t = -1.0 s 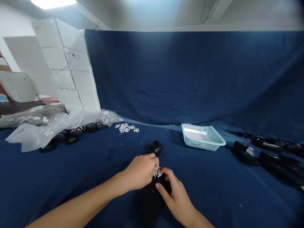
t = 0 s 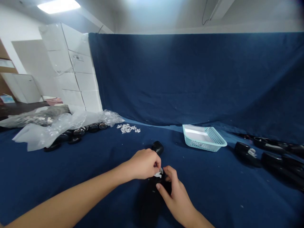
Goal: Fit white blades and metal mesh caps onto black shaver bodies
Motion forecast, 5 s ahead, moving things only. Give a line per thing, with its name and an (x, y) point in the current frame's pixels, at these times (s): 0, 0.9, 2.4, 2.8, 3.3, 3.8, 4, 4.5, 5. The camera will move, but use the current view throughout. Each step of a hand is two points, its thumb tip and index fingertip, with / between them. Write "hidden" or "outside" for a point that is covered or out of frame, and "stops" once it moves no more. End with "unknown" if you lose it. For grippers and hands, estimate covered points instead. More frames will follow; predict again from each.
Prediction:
black shaver body: (154, 195) (154, 195) (149, 201) (149, 201) (149, 196) (150, 190) (152, 189) (155, 191) (153, 188)
white plastic blade: (159, 174) (158, 173) (158, 175) (156, 177) (153, 177) (154, 175) (156, 178) (156, 183) (157, 181)
left hand: (156, 169)/(160, 172) (156, 169)/(157, 174) (155, 168)/(160, 166) (156, 168)/(159, 166) (154, 169)/(157, 165) (157, 181)/(159, 165) (158, 208)/(159, 165) (157, 203)/(159, 166) (160, 205)/(161, 166)
right hand: (161, 186)/(163, 169) (162, 184)/(165, 163) (158, 189)/(158, 174) (158, 190)/(157, 176) (158, 192)/(155, 179) (163, 188)/(155, 179) (157, 195)/(152, 180) (161, 195)/(158, 177) (158, 199)/(154, 181)

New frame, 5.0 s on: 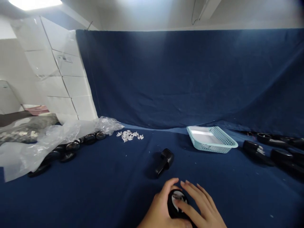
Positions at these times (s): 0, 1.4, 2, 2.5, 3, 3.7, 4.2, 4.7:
black shaver body: (176, 211) (176, 212) (178, 217) (179, 217) (179, 215) (177, 200) stops
white plastic blade: (179, 200) hidden (180, 208) hidden hidden (177, 199) stops
metal mesh cap with black rim: (67, 156) (67, 156) (67, 156) (67, 156) (67, 156) (67, 156) (65, 162) (130, 149)
left hand: outside/(179, 180) outside/(179, 182) outside/(180, 183) outside/(181, 184) outside/(181, 183) (183, 216)/(182, 198) unknown

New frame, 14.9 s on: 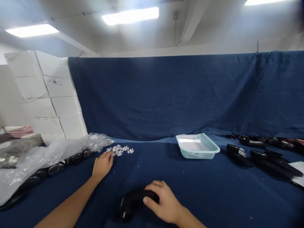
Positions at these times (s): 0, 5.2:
black shaver body: (137, 201) (176, 194)
left hand: (112, 156)/(114, 153) (175, 213)/(180, 215)

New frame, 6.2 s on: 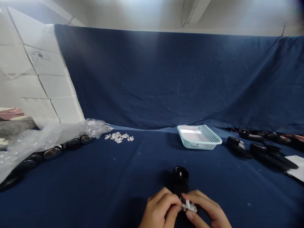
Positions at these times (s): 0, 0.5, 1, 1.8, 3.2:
left hand: (175, 205)/(182, 209) (178, 208)/(184, 210) (179, 210)/(182, 212) (179, 212)/(185, 214) (179, 208)/(184, 212)

